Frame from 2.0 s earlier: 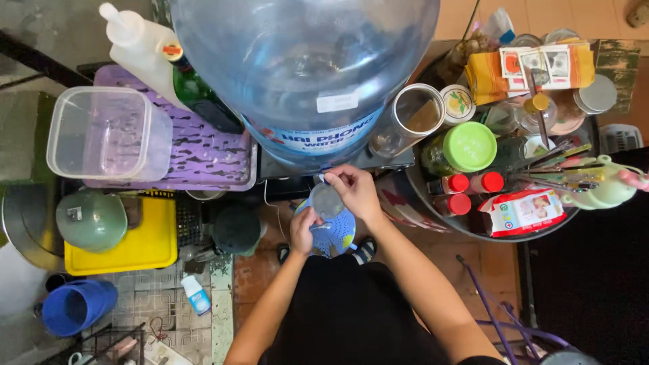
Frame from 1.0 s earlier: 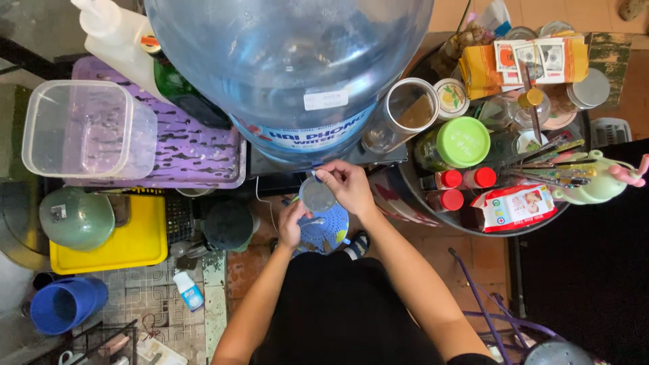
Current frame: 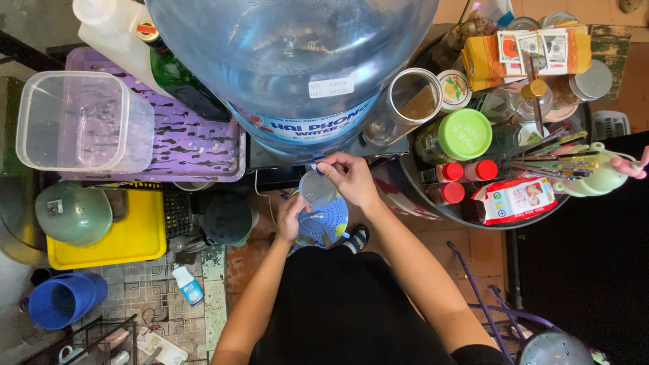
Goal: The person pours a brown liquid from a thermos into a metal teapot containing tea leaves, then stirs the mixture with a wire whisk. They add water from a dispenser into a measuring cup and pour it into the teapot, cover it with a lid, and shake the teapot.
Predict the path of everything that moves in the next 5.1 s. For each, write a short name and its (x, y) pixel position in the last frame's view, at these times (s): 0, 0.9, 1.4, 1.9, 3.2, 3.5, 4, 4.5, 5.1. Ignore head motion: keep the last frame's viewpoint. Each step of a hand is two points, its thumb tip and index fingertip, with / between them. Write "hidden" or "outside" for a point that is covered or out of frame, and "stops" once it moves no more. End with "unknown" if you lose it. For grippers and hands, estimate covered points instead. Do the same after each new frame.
clear plastic measuring cup: (317, 189) (321, 184) (372, 192) (491, 320) outside outside outside outside outside
blue water dispenser tap: (315, 163) (319, 159) (373, 146) (373, 146) hidden hidden hidden hidden hidden
left hand: (298, 197)/(308, 206) (303, 194)/(312, 203) (350, 191)/(356, 199) (472, 292)/(473, 305) outside outside outside outside outside
right hand: (320, 167)/(321, 166) (325, 164)/(323, 160) (411, 225)/(405, 209) outside outside outside outside outside outside

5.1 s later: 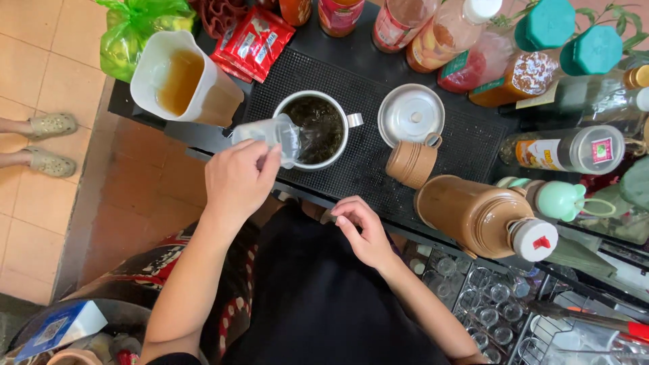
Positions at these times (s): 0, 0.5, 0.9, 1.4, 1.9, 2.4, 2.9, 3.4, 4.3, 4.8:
clear plastic measuring cup: (268, 140) (289, 117) (276, 131) (254, 154) (268, 150) (329, 212) (339, 207) (351, 198) (357, 52) (364, 55)
left hand: (279, 148)/(264, 164) (306, 156)/(292, 161) (290, 171)/(275, 177) (266, 190)/(253, 198) (273, 186)/(261, 190) (296, 216)/(295, 233) (307, 223)/(305, 211) (304, 195)/(315, 174) (293, 201)/(295, 194) (294, 203)/(294, 197)
right hand: (339, 219)/(335, 215) (340, 223)/(335, 219) (332, 224)/(327, 220) (309, 224)/(305, 216) (295, 233)/(295, 220) (305, 242)/(352, 190) (317, 221)/(348, 185) (329, 206)/(365, 175) (347, 77)/(369, 19) (343, 108)/(341, 105)

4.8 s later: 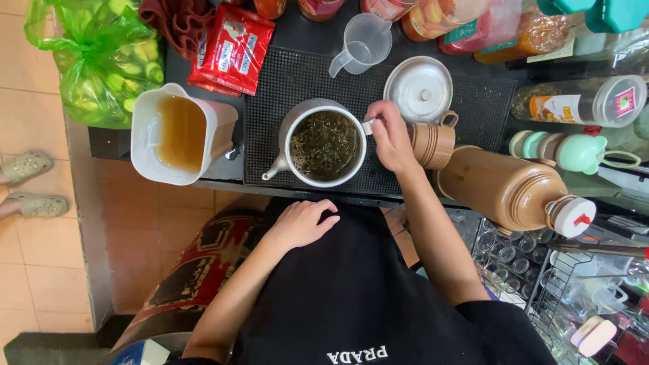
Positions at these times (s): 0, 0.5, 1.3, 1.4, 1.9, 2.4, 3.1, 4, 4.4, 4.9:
metal teapot: (323, 144) (330, 142) (349, 144) (350, 145) (345, 147) (351, 156) (370, 163) (368, 157) stops
left hand: (336, 220)/(332, 211) (336, 216)/(332, 209) (318, 221)/(314, 221) (314, 222)/(309, 220) (320, 220)/(315, 218) (316, 235)/(312, 234) (304, 176)/(296, 161) (301, 173)/(295, 160) (304, 173)/(298, 161) (308, 170)/(302, 157)
right hand: (373, 120)/(369, 115) (373, 130)/(375, 145) (410, 130)/(397, 143) (414, 129)/(401, 142) (411, 136)/(399, 148) (414, 144)/(399, 154) (437, 144)/(419, 152) (432, 133)/(418, 143) (430, 133)/(415, 147) (429, 128)/(413, 139)

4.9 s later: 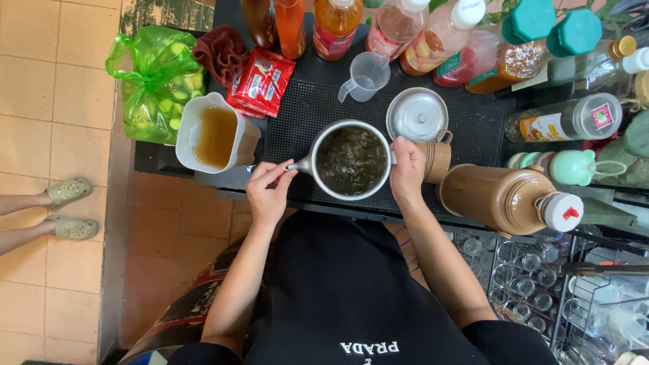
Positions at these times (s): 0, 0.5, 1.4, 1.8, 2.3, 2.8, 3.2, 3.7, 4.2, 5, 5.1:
metal teapot: (349, 160) (335, 155) (330, 150) stops
round metal teapot lid: (417, 116) (417, 116) (413, 108) (422, 94) (330, 151) (323, 154) (320, 156) (334, 153) stops
left hand: (295, 171)/(289, 159) (283, 168)/(278, 156) (279, 178)/(260, 166) (283, 182)/(266, 166) (281, 186)/(264, 170) (287, 190)/(272, 174) (290, 199)/(277, 185) (323, 216)/(314, 204) (333, 223)/(328, 216) (235, 152)/(165, 133) (233, 150)/(167, 131)
right hand: (402, 141)/(390, 151) (384, 133)/(373, 149) (416, 108)/(423, 96) (427, 91)/(441, 72) (325, 157)/(323, 147) (316, 167)/(312, 155) (316, 190)/(310, 160) (356, 225)/(364, 203) (362, 226)/(377, 206) (249, 222)/(250, 186) (255, 225)/(256, 190)

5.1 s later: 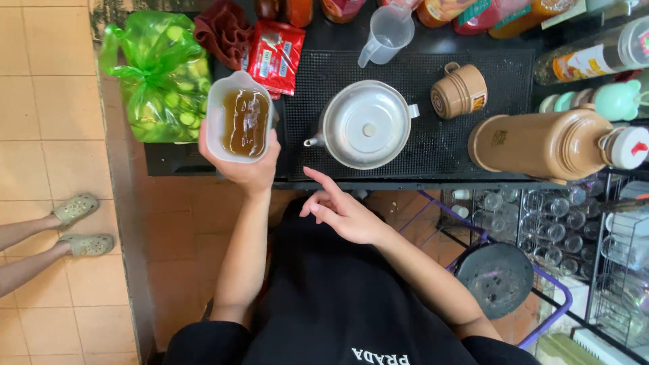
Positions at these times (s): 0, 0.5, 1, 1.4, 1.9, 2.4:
translucent plastic pitcher of tea: (241, 120) (261, 154) (390, 215) (549, 209) (635, 191) (644, 157)
left hand: (272, 132)/(205, 123) (296, 172)/(227, 152) (456, 265)/(396, 197) (591, 257)/(616, 184) outside outside
right hand: (312, 206)/(304, 170) (365, 220)/(354, 196) (434, 229)/(422, 214) (557, 260)/(577, 233) (597, 262)/(622, 249) (609, 260)/(626, 247)

